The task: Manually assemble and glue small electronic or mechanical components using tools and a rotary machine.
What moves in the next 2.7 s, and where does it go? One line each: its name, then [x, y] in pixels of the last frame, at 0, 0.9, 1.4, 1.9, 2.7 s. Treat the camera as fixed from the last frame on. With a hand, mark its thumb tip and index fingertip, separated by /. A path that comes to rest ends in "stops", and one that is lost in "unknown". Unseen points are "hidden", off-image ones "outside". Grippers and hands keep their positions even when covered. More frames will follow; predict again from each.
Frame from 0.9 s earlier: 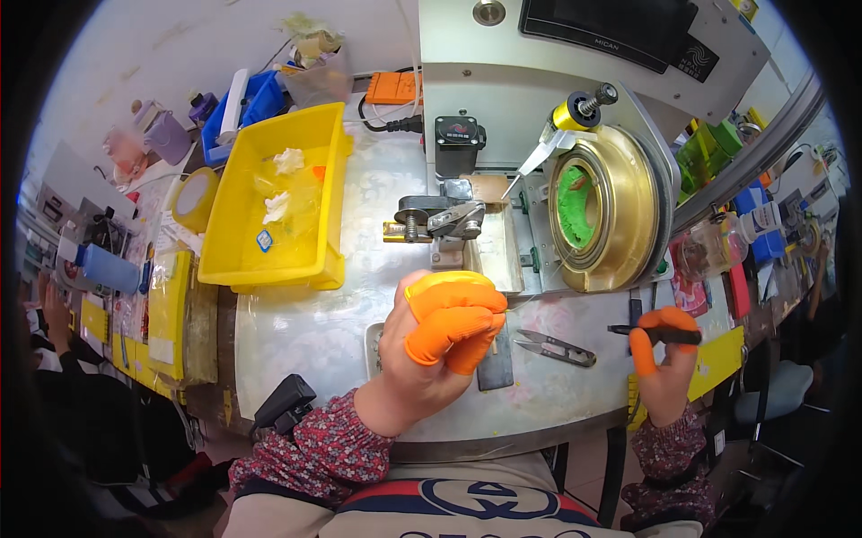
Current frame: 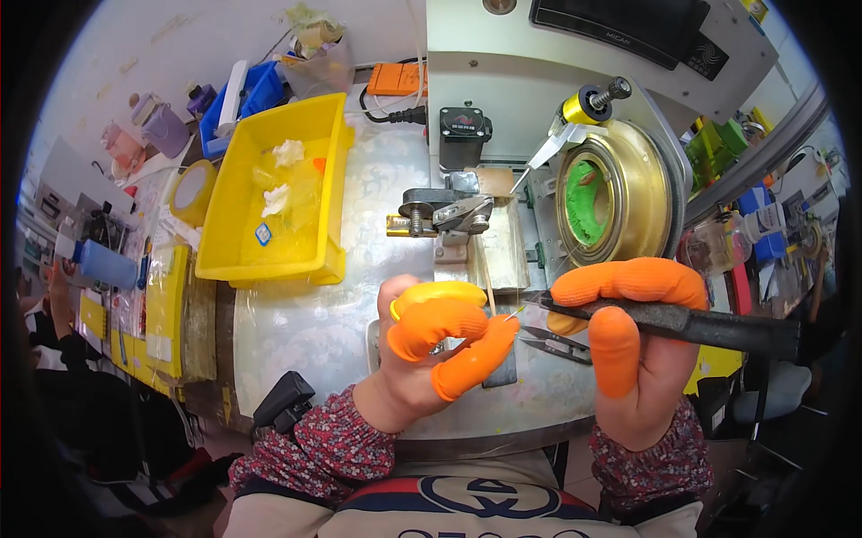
black pen-like hand tool: [669, 321] [664, 340] [671, 355] [605, 334] [633, 331]
left hand: [489, 333]/[518, 330] [510, 342]/[513, 302] [515, 347]/[529, 324] [517, 318]/[533, 304] [557, 222]/[575, 200]
right hand: [579, 336]/[607, 281] [574, 355]/[598, 295] [571, 355]/[599, 303] [624, 340]/[634, 317] [599, 223]/[583, 190]

